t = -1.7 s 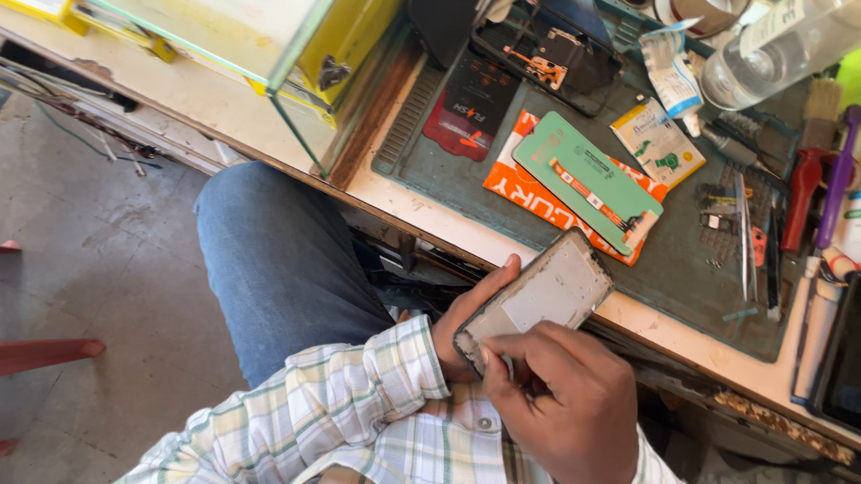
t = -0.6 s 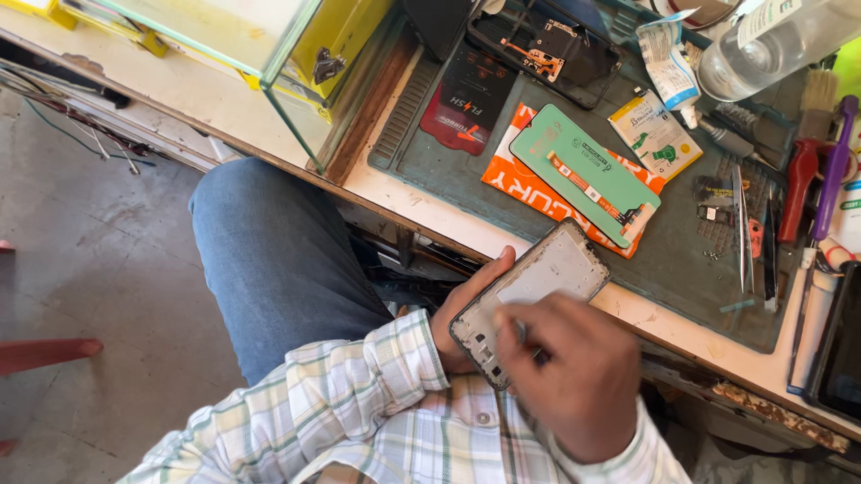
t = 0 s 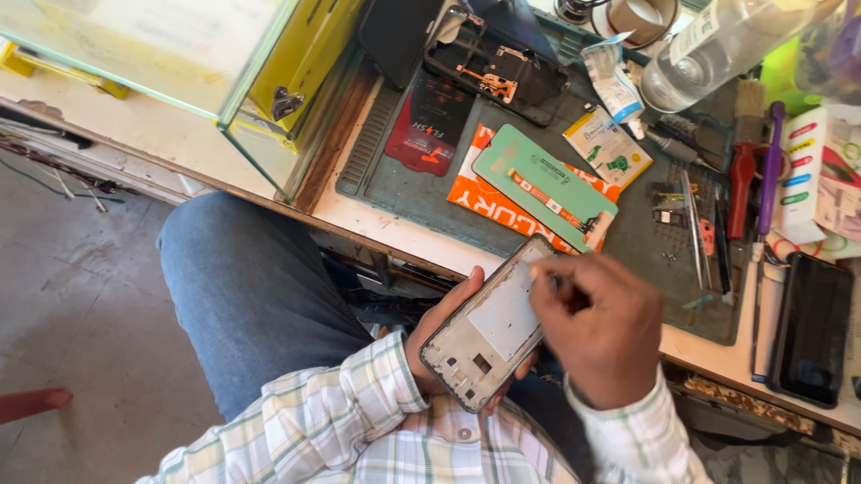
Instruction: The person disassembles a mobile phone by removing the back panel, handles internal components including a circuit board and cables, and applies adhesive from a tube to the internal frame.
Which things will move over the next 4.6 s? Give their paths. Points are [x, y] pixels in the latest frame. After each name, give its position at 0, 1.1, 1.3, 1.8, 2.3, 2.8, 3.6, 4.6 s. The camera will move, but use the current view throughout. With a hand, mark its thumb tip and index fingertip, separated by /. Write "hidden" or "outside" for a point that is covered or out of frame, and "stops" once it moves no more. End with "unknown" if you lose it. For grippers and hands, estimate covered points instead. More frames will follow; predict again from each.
gray phone frame: [495, 324] [502, 342] [506, 356] [484, 352] [475, 337] stops
small metal scraper blade: [530, 266] [521, 259] [504, 272] [458, 298] [450, 299] [449, 299] [439, 304] [438, 309]
left hand: [470, 272]/[531, 332] [471, 306]/[522, 305] [466, 337]/[481, 268] [462, 355]/[490, 338] [484, 365]/[507, 355] stops
right hand: [537, 276]/[544, 268] [533, 271]/[541, 266] [516, 282]/[522, 276] [470, 308]/[477, 299] [457, 310]/[469, 300] [456, 305]/[467, 299] [444, 315]/[458, 310] [447, 319]/[458, 314]

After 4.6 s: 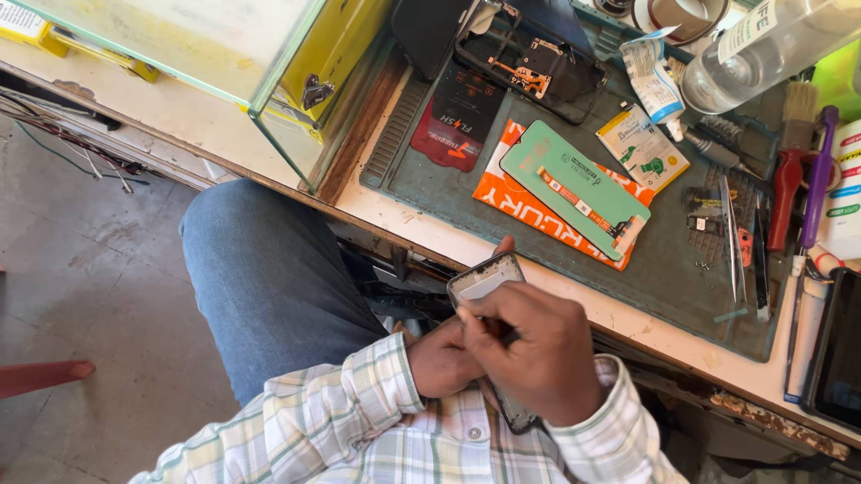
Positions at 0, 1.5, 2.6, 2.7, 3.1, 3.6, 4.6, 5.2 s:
small metal scraper blade: [459, 305] [475, 288] [478, 277] [474, 286] [474, 283] [481, 288] stops
right hand: [467, 317]/[479, 312] [495, 300]/[490, 283] [497, 289]/[493, 273] [494, 301]/[487, 281] [494, 300]/[489, 278] [505, 305]/[492, 282] [487, 297]/[503, 296] [486, 299]/[506, 298]

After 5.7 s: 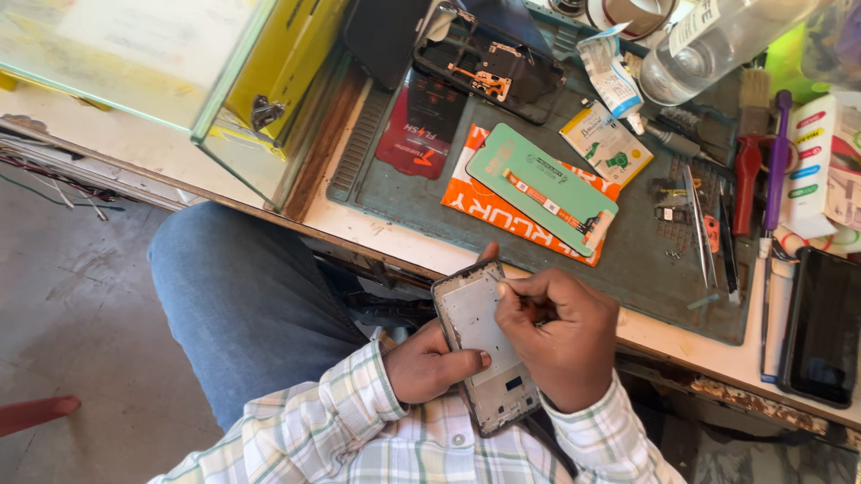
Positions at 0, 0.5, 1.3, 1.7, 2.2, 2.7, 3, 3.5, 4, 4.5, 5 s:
small metal scraper blade: [498, 278] [505, 268] [489, 276] [507, 274] [506, 279] [512, 276] [513, 297] [522, 302] [519, 304] [523, 319] [525, 318]
left hand: [483, 360]/[504, 352] [486, 361]/[505, 355] [484, 362]/[502, 356] [484, 363]/[504, 353] [484, 363]/[500, 358] [481, 357]/[508, 287] [479, 360]/[506, 284] [487, 359]/[517, 331] [489, 358]/[518, 336] [489, 356]/[519, 334] [486, 353]/[518, 325]
right hand: [505, 292]/[518, 294] [508, 275]/[528, 288] [495, 287]/[517, 296] [508, 279]/[537, 300] [510, 284]/[539, 303] [523, 288]/[529, 273] [532, 323]/[527, 301] [537, 318]/[539, 302] [533, 325]/[535, 306] [539, 339]/[535, 318] [544, 330]/[550, 318]

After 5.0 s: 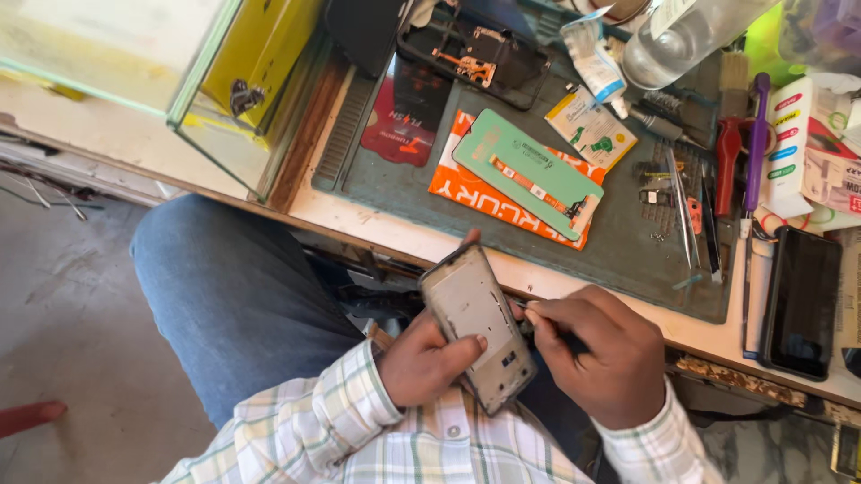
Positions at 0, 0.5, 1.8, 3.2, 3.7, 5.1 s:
gray phone frame: [478, 328] [472, 311] [498, 316] [499, 314] [500, 313] [499, 331]
small metal scraper blade: [519, 305] [519, 293] [464, 326] [463, 319] [472, 309] [658, 255]
left hand: [481, 341]/[512, 313] [481, 328]/[505, 276] [452, 278]/[509, 285] [458, 279]/[507, 285] [462, 274]/[518, 293] [458, 282]/[538, 288]
right hand: [538, 317]/[544, 305] [533, 304]/[543, 292] [477, 334]/[485, 321] [476, 328]/[481, 324] [484, 318]/[490, 314] [672, 272]/[678, 268]

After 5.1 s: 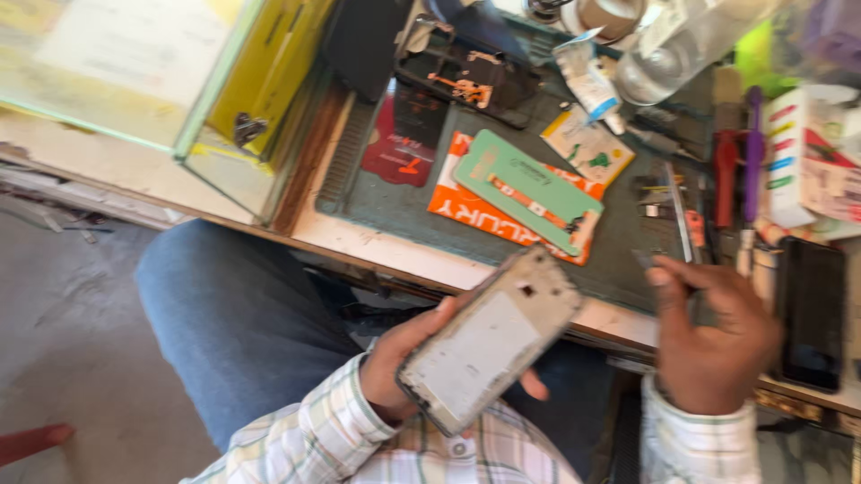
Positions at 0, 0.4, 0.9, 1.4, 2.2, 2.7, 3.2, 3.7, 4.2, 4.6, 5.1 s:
gray phone frame: [491, 339] [550, 415] [474, 356] [497, 399] [464, 317] [417, 288] [408, 293] [407, 294] [436, 273] [464, 210] [457, 204]
green-backed replacement screen: [527, 192] [527, 192] [527, 192] [527, 192] [527, 192] [530, 192] [531, 192] [605, 159] [658, 165] [652, 184] [583, 247]
small metal scraper blade: [644, 258] [689, 248] [776, 230] hidden hidden hidden hidden hidden hidden hidden hidden
left hand: [449, 292]/[528, 294] [451, 389]/[566, 349] [422, 311]/[519, 267] [463, 353]/[552, 307] [439, 408]/[467, 250] [383, 314]/[420, 219] [347, 292]/[412, 215] [343, 291]/[415, 213] [395, 288]/[460, 205] [455, 247]/[485, 149] [459, 248]/[473, 149]
right hand: [659, 274]/[665, 270] [709, 268]/[707, 252] [812, 246]/[815, 231] [752, 273]/[739, 252] [551, 339]/[536, 297] [544, 216]/[567, 167] [540, 226]/[565, 173] [642, 167]/[606, 137] [721, 170]/[649, 123] [672, 228]/[672, 141] [593, 312]/[604, 201]

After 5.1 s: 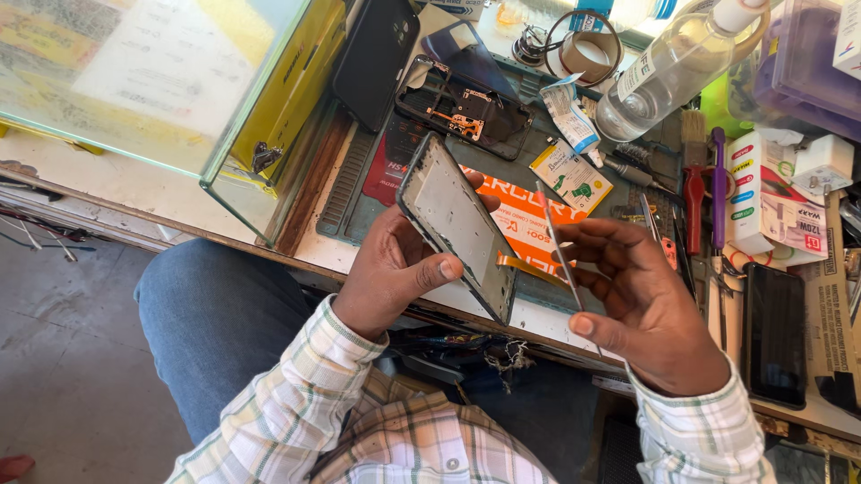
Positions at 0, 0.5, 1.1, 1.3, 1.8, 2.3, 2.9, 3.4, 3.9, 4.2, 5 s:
gray phone frame: [456, 227] [461, 227] [467, 237] [468, 238] [475, 239] [466, 246] [469, 240] [488, 244] [498, 246] [494, 242] [507, 254]
green-backed replacement screen: [565, 266] [500, 245] [483, 240] [485, 240] [496, 240] [478, 239] [488, 228] [515, 232] [531, 237] [529, 233] [534, 246]
left hand: [459, 266]/[469, 179] [481, 287]/[482, 209] [495, 306]/[493, 202] [498, 303]/[498, 199] [507, 299]/[506, 201] [448, 229]/[478, 184] [426, 205]/[478, 198] [441, 204]/[491, 205] [445, 203]/[496, 211] [437, 199]/[496, 210] [471, 218]/[507, 211]
right hand: [575, 324]/[582, 226] [511, 319]/[526, 230] [496, 327]/[510, 230] [495, 326]/[508, 229] [504, 332]/[514, 239] [529, 376]/[538, 249] [554, 292]/[564, 260] [560, 294]/[587, 256] [564, 294]/[595, 256] [567, 290]/[593, 257] [596, 307]/[605, 275]

